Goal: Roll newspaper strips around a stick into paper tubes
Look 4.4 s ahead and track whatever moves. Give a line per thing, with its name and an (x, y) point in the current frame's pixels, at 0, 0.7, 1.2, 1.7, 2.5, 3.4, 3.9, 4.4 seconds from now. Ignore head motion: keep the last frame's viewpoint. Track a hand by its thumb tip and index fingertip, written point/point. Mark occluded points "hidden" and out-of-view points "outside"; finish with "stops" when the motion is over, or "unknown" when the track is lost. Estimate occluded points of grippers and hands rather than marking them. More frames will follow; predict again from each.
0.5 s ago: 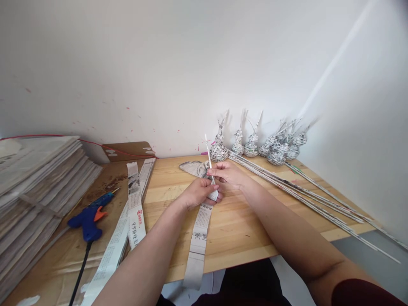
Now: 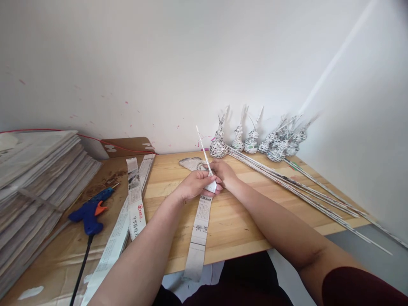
left hand: (220, 176)/(221, 182) (220, 178)/(220, 184) (222, 184)/(224, 191) (224, 184)/(223, 191) (224, 186)/(224, 190) stops
right hand: (204, 172)/(204, 173) (208, 166)/(203, 158) (212, 162)/(209, 166) (212, 162)/(208, 167) (213, 161)/(209, 166) (212, 164)/(216, 168) (214, 161)/(213, 165) (212, 166)/(211, 168)

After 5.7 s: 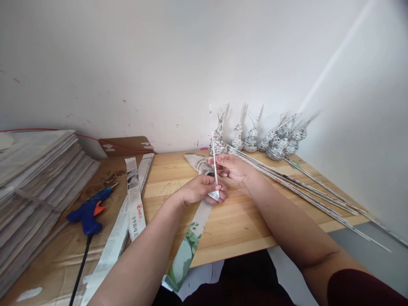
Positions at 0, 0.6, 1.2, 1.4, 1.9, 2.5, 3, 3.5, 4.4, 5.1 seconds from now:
right hand: (215, 159)/(211, 165) (205, 173)/(205, 174) (209, 163)/(204, 157) (213, 158)/(203, 165) (212, 161)/(209, 165) (212, 160)/(209, 165) (214, 158)/(212, 162) (216, 154)/(219, 160) (214, 160)/(212, 163) (217, 154)/(213, 161)

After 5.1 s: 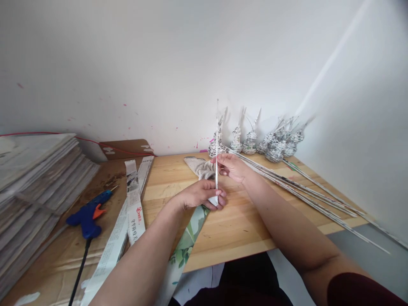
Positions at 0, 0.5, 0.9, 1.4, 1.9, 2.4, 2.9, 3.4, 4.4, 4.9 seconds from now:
newspaper strip rolled into a tube: (217, 176) (217, 175) (218, 175) (220, 174) (220, 174) (220, 174) (220, 173) (218, 171) (220, 167) (218, 166)
right hand: (216, 157)/(213, 164) (215, 161)/(211, 165) (214, 160)/(219, 165) (218, 153)/(218, 160) (221, 151)/(217, 157) (218, 155)/(217, 159) (219, 153)/(219, 160) (217, 157)/(213, 163) stops

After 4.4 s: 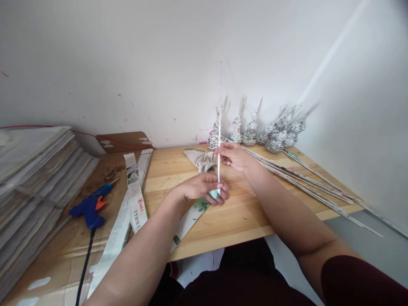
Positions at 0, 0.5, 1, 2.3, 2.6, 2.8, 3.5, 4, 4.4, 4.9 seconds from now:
newspaper strip rolled into a tube: (219, 158) (218, 156) (216, 153) (214, 147) (212, 147) (214, 146) (218, 139) (219, 138) (220, 137) (221, 135)
left hand: (227, 185)/(228, 191) (227, 186)/(228, 192) (226, 184)/(228, 190) (225, 178)/(225, 184) (224, 177)/(225, 183) (225, 178)/(225, 184) (226, 178)/(226, 185) stops
right hand: (216, 149)/(216, 154) (216, 148)/(213, 155) (218, 149)/(212, 155) (212, 152)/(210, 149) (215, 149)/(207, 156) (212, 153)/(209, 156) (213, 149)/(212, 154) (216, 148)/(218, 153) (216, 148)/(215, 152) (216, 149)/(219, 153)

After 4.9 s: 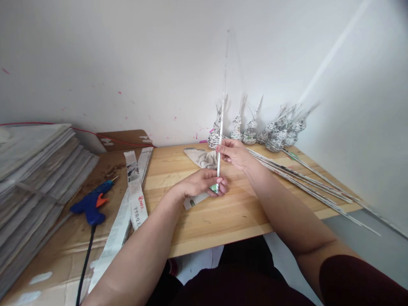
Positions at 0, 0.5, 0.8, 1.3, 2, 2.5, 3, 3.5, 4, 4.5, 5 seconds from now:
newspaper strip rolled into a tube: (221, 133) (221, 130) (224, 127) (223, 124) (222, 122) (223, 119) (228, 116) (227, 116) (226, 115) (231, 115) (229, 114)

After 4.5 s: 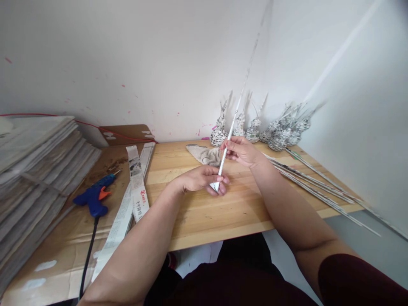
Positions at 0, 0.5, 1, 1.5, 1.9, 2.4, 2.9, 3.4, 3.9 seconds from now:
newspaper strip rolled into a tube: (237, 111) (234, 111) (261, 110) (246, 133) (235, 144) (234, 151) (234, 156) (223, 158) (222, 158)
left hand: (227, 179)/(230, 184) (226, 180)/(229, 183) (212, 157)/(207, 156) (190, 139)/(187, 141) (185, 136)/(183, 137) (186, 138)/(182, 137) (180, 138)/(181, 140) (180, 137)/(181, 140) (184, 140)/(182, 139)
right hand: (225, 143)/(222, 149) (225, 144)/(223, 148) (231, 131)/(231, 136) (223, 132)/(226, 142) (218, 137)/(220, 145) (216, 139)/(217, 149) (210, 151)/(207, 148) (207, 154)/(207, 157) (207, 155)/(207, 157)

